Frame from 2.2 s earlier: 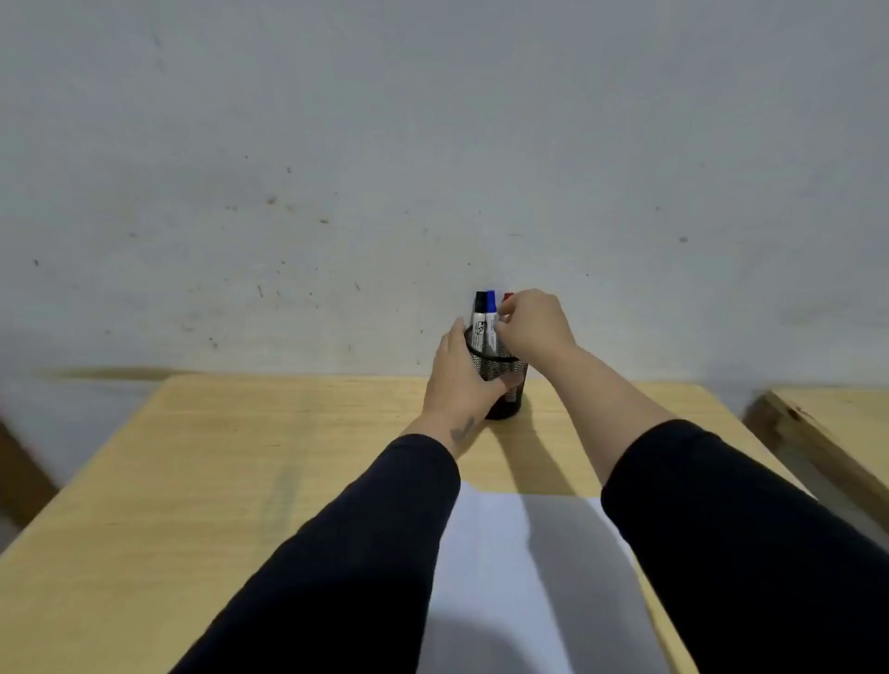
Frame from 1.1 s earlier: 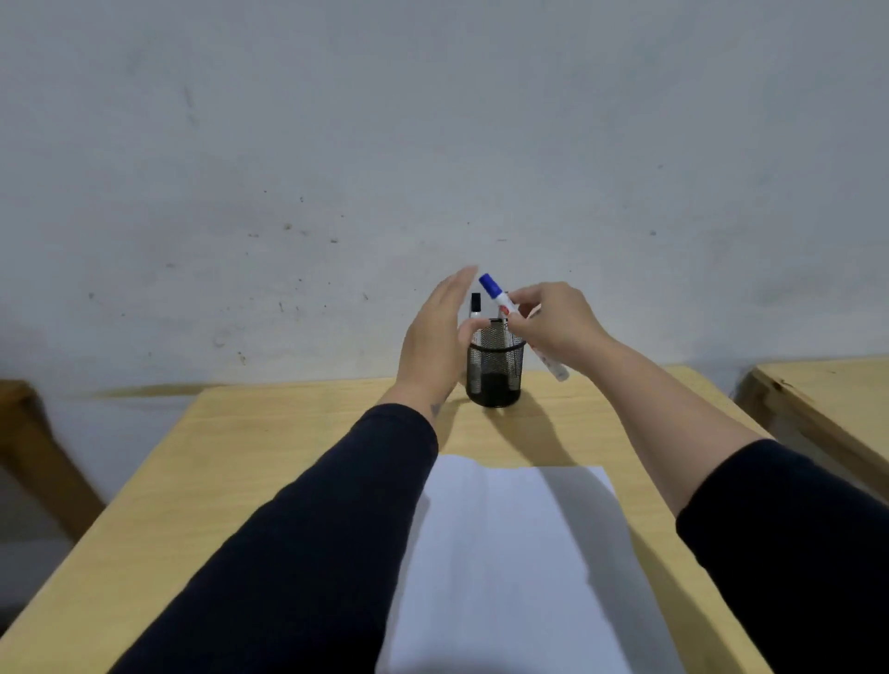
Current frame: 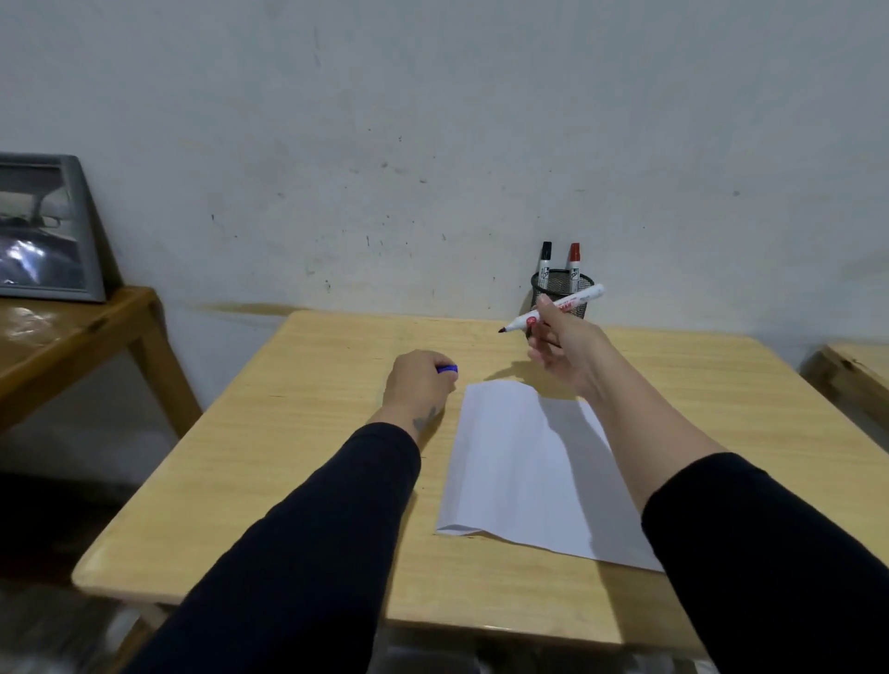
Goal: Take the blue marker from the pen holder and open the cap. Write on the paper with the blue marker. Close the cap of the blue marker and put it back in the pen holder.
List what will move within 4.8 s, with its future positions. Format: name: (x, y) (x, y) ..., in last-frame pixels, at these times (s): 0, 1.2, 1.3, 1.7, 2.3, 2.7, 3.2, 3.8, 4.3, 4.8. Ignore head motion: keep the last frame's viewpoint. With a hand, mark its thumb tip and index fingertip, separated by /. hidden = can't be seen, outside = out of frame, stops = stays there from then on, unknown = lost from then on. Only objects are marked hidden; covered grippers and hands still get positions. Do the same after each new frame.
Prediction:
blue marker: (553, 308) (512, 357) (511, 357) (539, 342) (565, 304) (582, 288) (584, 294) (599, 249) (556, 275) (554, 286)
blue marker cap: (447, 370) (461, 384) (461, 384) (461, 384) (481, 326) (515, 300) (527, 306) (558, 227) (556, 245) (559, 252)
left hand: (449, 374)/(458, 378) (462, 397)/(441, 363) (462, 397)/(441, 363) (464, 389)/(441, 363) (483, 336)/(487, 324) (522, 308)/(522, 297) (537, 309)/(541, 307) (564, 263)/(531, 229) (579, 310)/(553, 279) (578, 313)/(545, 276)
right hand: (535, 300)/(533, 318) (485, 356)/(482, 380) (483, 356)/(483, 380) (513, 340)/(502, 356) (537, 309)/(545, 303) (555, 292)/(562, 287) (557, 297)/(565, 291) (588, 242)/(586, 237) (560, 274)/(562, 272) (568, 269)/(583, 269)

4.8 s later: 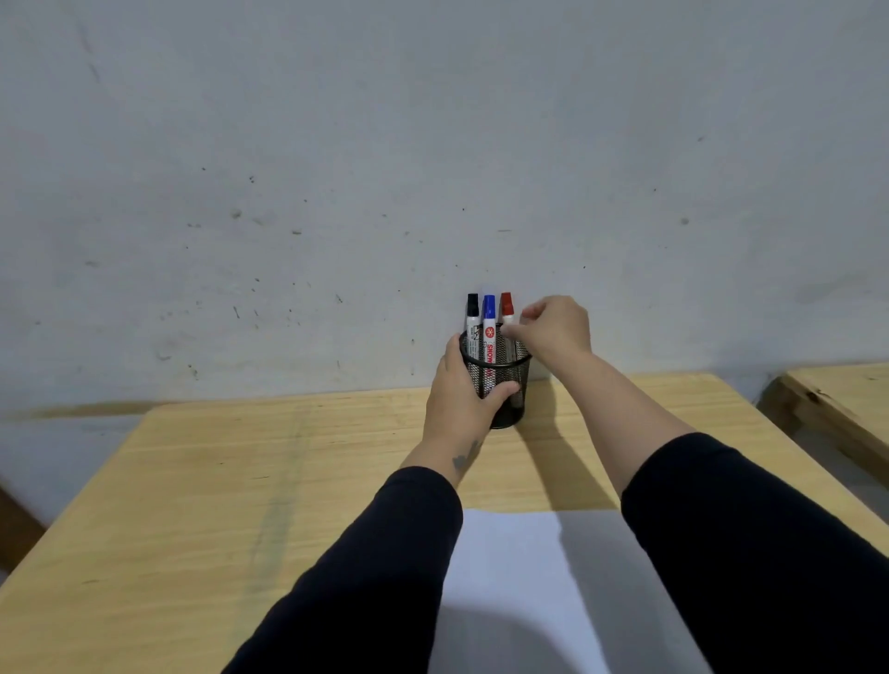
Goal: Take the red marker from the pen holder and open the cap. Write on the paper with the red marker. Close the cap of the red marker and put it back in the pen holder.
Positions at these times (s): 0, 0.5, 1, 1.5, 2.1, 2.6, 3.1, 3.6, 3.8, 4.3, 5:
red marker: (510, 342) (518, 277) (535, 359) (464, 384) (473, 426) (474, 430) (453, 469) (439, 471) (438, 471) (495, 421) (600, 344)
red marker cap: (507, 303) (524, 222) (510, 299) (412, 386) (417, 442) (370, 491) (375, 495) (375, 495) (375, 495) (374, 492) (469, 360)
left hand: (518, 382)/(474, 335) (516, 383)/(472, 335) (483, 327)/(471, 274) (413, 385)/(422, 379) (421, 442)/(431, 454) (374, 487)/(377, 480) (400, 528)/(363, 465) (401, 526)/(363, 465) (402, 527)/(363, 465) (369, 491)/(364, 485) (457, 363)/(470, 355)
right hand: (501, 325)/(518, 319) (509, 252)/(520, 246) (513, 331)/(514, 319) (483, 371)/(478, 394) (449, 411)/(445, 425) (439, 411)/(438, 437) (410, 458)/(410, 491) (404, 469)/(404, 498) (405, 472)/(408, 499) (453, 418)/(446, 429) (536, 355)/(542, 336)

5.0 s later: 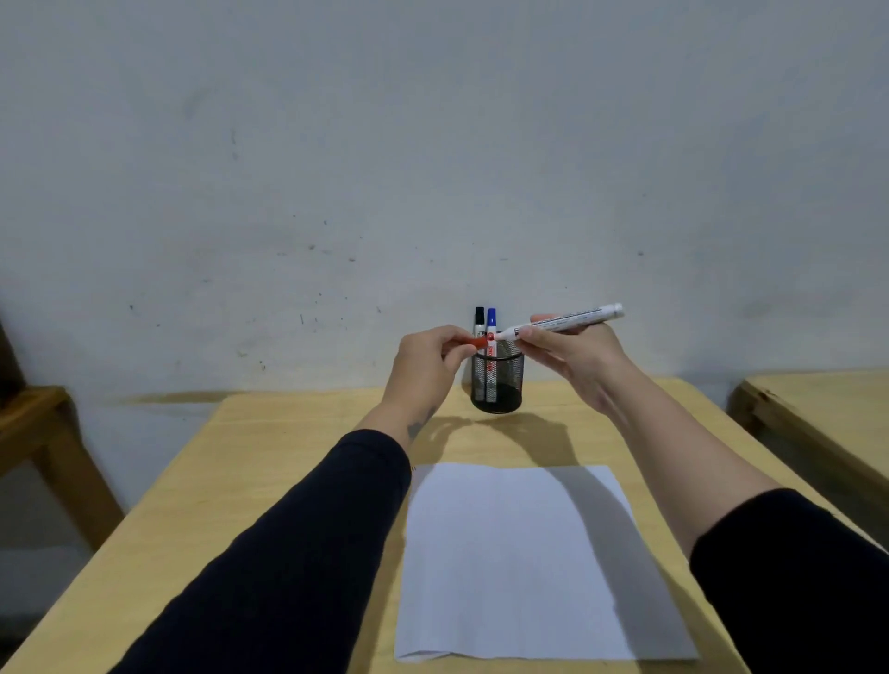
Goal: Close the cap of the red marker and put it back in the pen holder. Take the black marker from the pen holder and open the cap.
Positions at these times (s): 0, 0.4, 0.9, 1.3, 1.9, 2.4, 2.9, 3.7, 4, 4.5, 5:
red marker: (561, 322) (550, 330) (514, 333) (512, 298) (501, 344) (506, 345) stops
red marker cap: (476, 342) (488, 339) (474, 332) (500, 264) (499, 313) hidden hidden (514, 314) stops
black marker: (479, 354) (479, 354) (479, 354) (479, 354) (479, 354) (479, 338) (492, 298) (484, 393) (486, 393) (478, 395) (489, 376)
black marker cap: (479, 315) (479, 315) (479, 315) (479, 315) (479, 315) (479, 314) (491, 259) (446, 391) (436, 405) (439, 413) (448, 402)
left hand: (468, 345)/(477, 340) (486, 342)/(492, 334) (472, 332)/(478, 333) (497, 355)/(454, 323) (517, 379)/(488, 348) (510, 374)/(491, 352) (517, 380)/(487, 355) (444, 390)/(453, 388) (433, 407)/(442, 404) (438, 413)/(439, 413) (443, 403)/(457, 414)
right hand: (522, 334)/(527, 324) (512, 337)/(518, 330) (517, 340)/(518, 332) (504, 291)/(506, 279) (517, 322)/(513, 324) (491, 332)/(488, 340) (495, 279)/(495, 279) (483, 386)/(472, 381) (469, 386)/(462, 403) (466, 394)/(457, 405) (474, 376)/(466, 383)

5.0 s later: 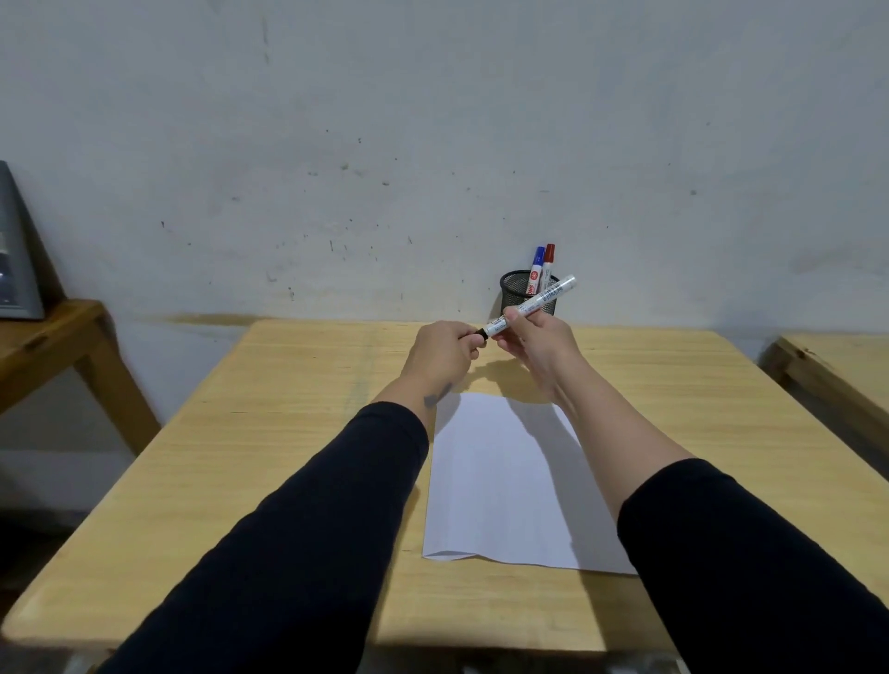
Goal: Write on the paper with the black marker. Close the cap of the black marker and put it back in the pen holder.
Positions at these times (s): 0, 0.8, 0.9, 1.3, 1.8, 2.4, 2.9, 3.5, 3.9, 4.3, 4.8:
black marker: (524, 308) (500, 357) (496, 361) (489, 361) (500, 357) (560, 305) (575, 280) (566, 291) (551, 277) (538, 242) (514, 284)
black marker cap: (478, 335) (434, 385) (434, 385) (434, 385) (434, 385) (456, 329) (500, 295) (507, 305) (512, 272) (546, 193) (515, 252)
left hand: (473, 335)/(487, 347) (447, 394)/(421, 360) (450, 407)/(420, 365) (449, 410)/(421, 367) (451, 411)/(420, 368) (467, 335)/(471, 331) (504, 302)/(512, 295) (516, 309)/(521, 310) (524, 272)/(531, 268) (535, 314)/(489, 275) (540, 316)/(521, 290)
right hand: (506, 309)/(498, 317) (467, 353)/(460, 352) (461, 358)/(453, 363) (456, 361)/(457, 386) (467, 356)/(461, 377) (528, 309)/(528, 308) (544, 289)/(540, 288) (539, 297)/(536, 297) (560, 271)/(549, 261) (540, 225)/(542, 215) (524, 281)/(527, 280)

